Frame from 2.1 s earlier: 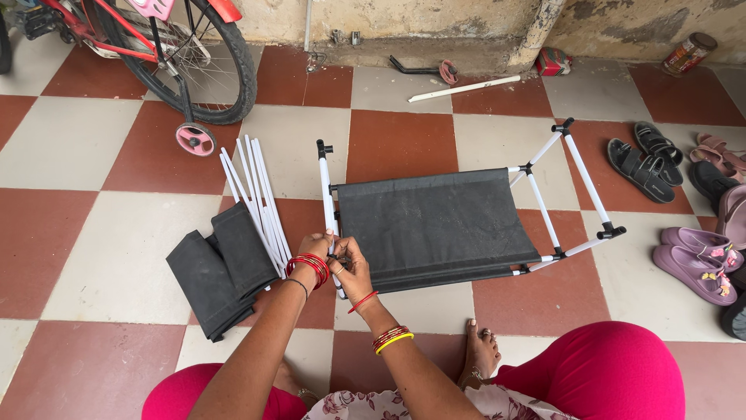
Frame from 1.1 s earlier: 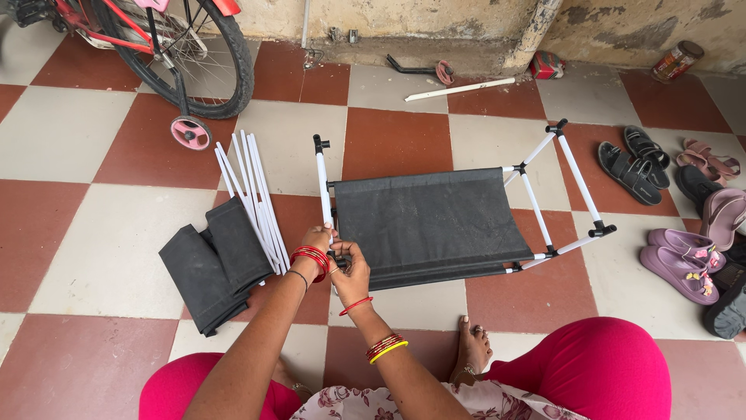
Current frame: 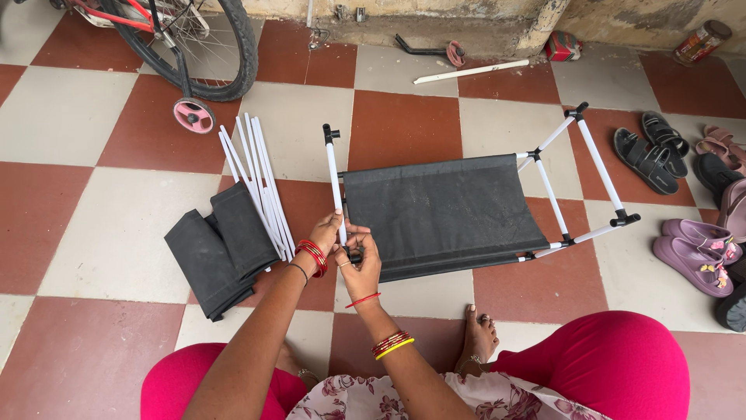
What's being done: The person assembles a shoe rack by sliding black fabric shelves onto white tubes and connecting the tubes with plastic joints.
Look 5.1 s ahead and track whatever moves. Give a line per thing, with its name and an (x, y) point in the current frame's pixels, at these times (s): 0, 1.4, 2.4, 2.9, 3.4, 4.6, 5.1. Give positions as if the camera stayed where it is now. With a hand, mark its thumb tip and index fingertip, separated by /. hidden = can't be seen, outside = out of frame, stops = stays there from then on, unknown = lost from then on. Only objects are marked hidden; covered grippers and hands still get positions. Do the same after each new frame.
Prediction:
left hand: (337, 208)/(348, 225) (337, 200)/(344, 219) (336, 203)/(346, 219) (340, 207)/(345, 228) (334, 203)/(340, 221) (336, 243)/(324, 250) (329, 238)/(326, 249)
right hand: (338, 249)/(348, 248) (340, 247)/(345, 243) (336, 252)/(347, 242) (340, 252)/(345, 241) (339, 251)/(339, 230) (343, 220)/(347, 230) (343, 224)/(344, 230)

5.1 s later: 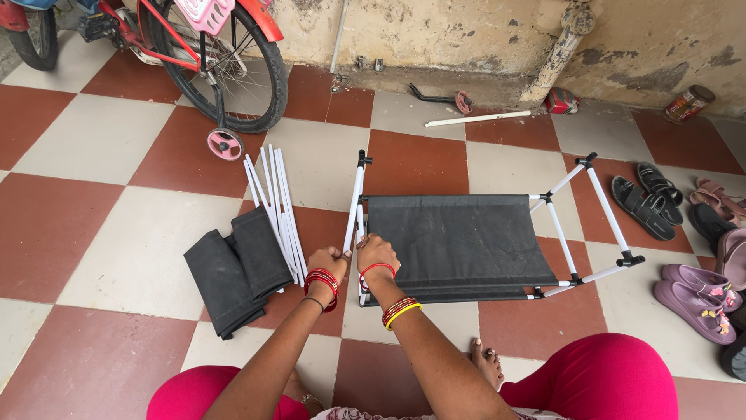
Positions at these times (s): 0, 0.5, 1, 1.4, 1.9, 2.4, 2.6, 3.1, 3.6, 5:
white plastic tube: (353, 210) (354, 212) (355, 211) (353, 212) (354, 211) (354, 212) (353, 210) (346, 213) (345, 219) (321, 225)
left hand: (348, 252)/(345, 263) (348, 252)/(354, 263) (352, 255)/(346, 260) (343, 253)/(352, 257) (354, 252)/(343, 256) (346, 250)/(351, 258) (347, 250)/(348, 259) (330, 253)/(341, 268) (334, 264)/(335, 270) (338, 270)/(345, 274)
right hand: (363, 239)/(363, 245) (364, 239)/(364, 246) (365, 238)/(364, 246) (365, 236)/(362, 248) (364, 238)/(362, 247) (366, 236)/(363, 247) (366, 239)/(364, 247) (367, 240)/(364, 247) (363, 238)/(360, 248) (325, 257)/(339, 251)

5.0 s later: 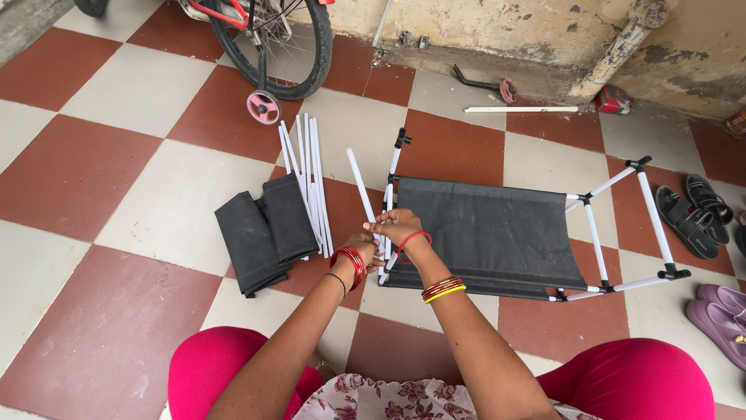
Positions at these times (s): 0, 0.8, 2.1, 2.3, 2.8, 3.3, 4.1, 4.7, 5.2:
white plastic tube: (362, 195) (314, 201) (319, 197) (320, 198) (320, 202) (320, 202) hidden hidden hidden
left hand: (374, 241)/(379, 247) (309, 230)/(309, 230) (326, 225)/(328, 226) (328, 226)/(330, 228) (328, 233)/(330, 233) (316, 218)/(318, 217) (369, 223)/(369, 223) (394, 245)/(395, 230) (391, 248)/(388, 233)
right hand: (365, 227)/(378, 223) (318, 205)/(320, 208) (331, 235)/(329, 217) (336, 239)/(330, 221) (341, 241)/(335, 220) (331, 215)/(331, 200) (394, 203)/(389, 189) (392, 254)/(400, 249) (390, 251)/(395, 253)

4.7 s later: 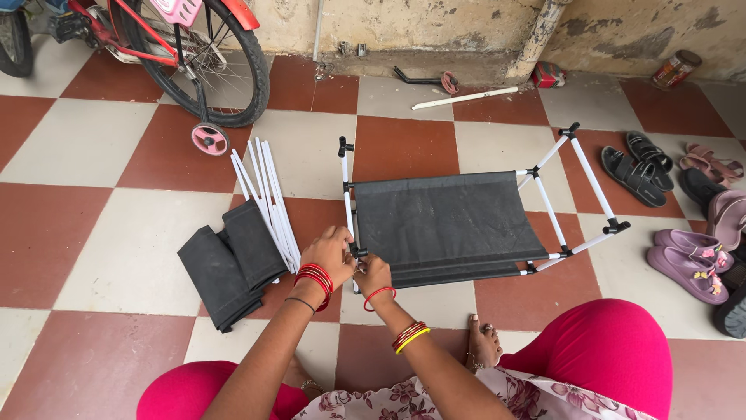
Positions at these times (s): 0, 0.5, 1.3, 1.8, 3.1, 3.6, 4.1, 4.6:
left hand: (347, 259)/(346, 244) (346, 263)/(340, 248) (357, 251)/(341, 264) (351, 259)/(342, 247) (353, 261)/(348, 252) (362, 247)/(342, 259) (349, 259)/(348, 252) (359, 249)/(346, 250)

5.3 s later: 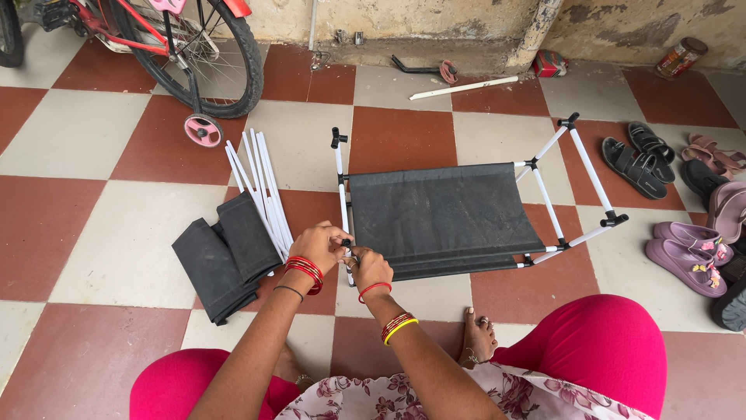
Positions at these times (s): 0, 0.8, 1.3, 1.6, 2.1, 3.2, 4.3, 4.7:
black plastic corner joint: (347, 244) (350, 240) (336, 232) (312, 242) (300, 268) (267, 252) stops
folded black fabric shelf: (248, 236) (248, 236) (248, 236) (248, 236) (248, 236) (228, 235) (222, 245) (222, 245)
left hand: (341, 253)/(349, 242) (355, 251)/(345, 236) (330, 233)/(329, 224) (304, 242)/(299, 235) (285, 257)/(272, 252) (281, 246)/(279, 242) (271, 242)/(270, 241) (276, 239)/(277, 239)
right hand: (343, 260)/(351, 252) (345, 260)/(358, 257) (342, 252)/(351, 248) (333, 261)/(340, 261) (295, 242)/(280, 245) (447, 283)/(471, 301) (289, 216)/(278, 224) (298, 191)/(287, 194)

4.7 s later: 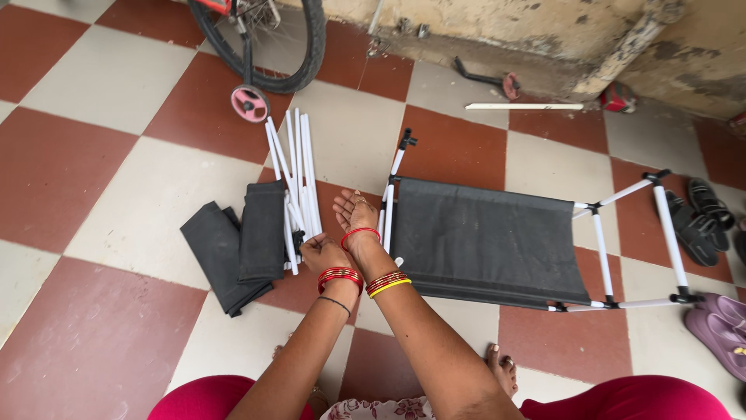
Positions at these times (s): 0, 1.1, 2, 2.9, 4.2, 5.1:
black plastic corner joint: (407, 139) (399, 159) (396, 166) (400, 157) (391, 169) (316, 230)
shoe rack frame of white tubes and black fabric: (485, 241) (484, 253) (488, 259) (490, 252) (483, 252) (483, 252)
left hand: (326, 240)/(327, 240) (407, 291)/(397, 284) (413, 300)/(394, 299) (415, 292)/(387, 286) (374, 228)/(375, 227) (293, 254)/(290, 245)
right hand: (357, 191)/(343, 192) (402, 158)/(414, 150) (411, 166)/(395, 158) (397, 158)/(406, 148) (404, 162)/(401, 166) (327, 229)/(320, 228)

